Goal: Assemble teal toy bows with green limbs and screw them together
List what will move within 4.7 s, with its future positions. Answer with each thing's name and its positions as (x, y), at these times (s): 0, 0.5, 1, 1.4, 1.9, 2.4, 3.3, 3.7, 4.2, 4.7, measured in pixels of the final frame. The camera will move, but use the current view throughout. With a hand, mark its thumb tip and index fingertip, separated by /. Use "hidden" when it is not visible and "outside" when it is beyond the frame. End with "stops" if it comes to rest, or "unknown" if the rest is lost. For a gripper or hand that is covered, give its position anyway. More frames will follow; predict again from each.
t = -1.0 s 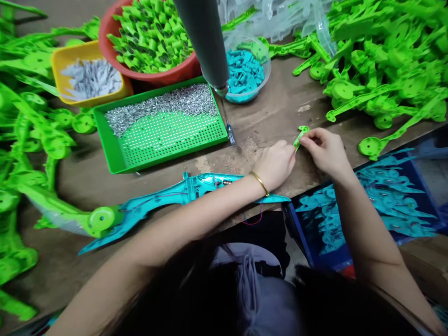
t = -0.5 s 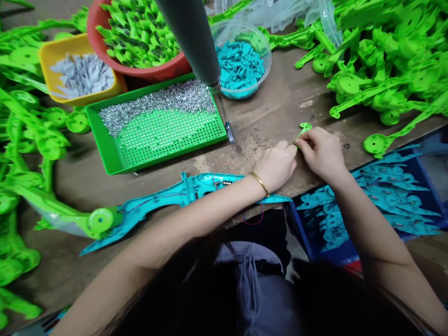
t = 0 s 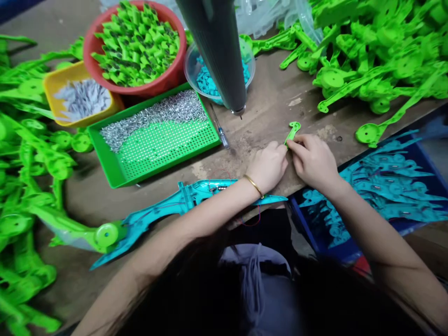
green plastic bow limb with hooked tip: (288, 141) (281, 157) (279, 162) (279, 163) (279, 166) (276, 169) (275, 171) (275, 169) (274, 169) (275, 166)
left hand: (282, 157)/(284, 157) (274, 163)/(282, 158) (267, 161)/(264, 164) (280, 164)/(281, 163) (275, 169)/(277, 170) (268, 181)/(270, 177) (266, 189)/(269, 180) stops
right hand: (294, 153)/(287, 143) (286, 161)/(279, 153) (283, 166)/(278, 163) (283, 169)/(277, 165) (281, 170)/(278, 171) (276, 180)/(274, 178) (274, 181)/(272, 180) (274, 181)/(272, 180) (273, 179)/(272, 180) (276, 189)/(268, 180)

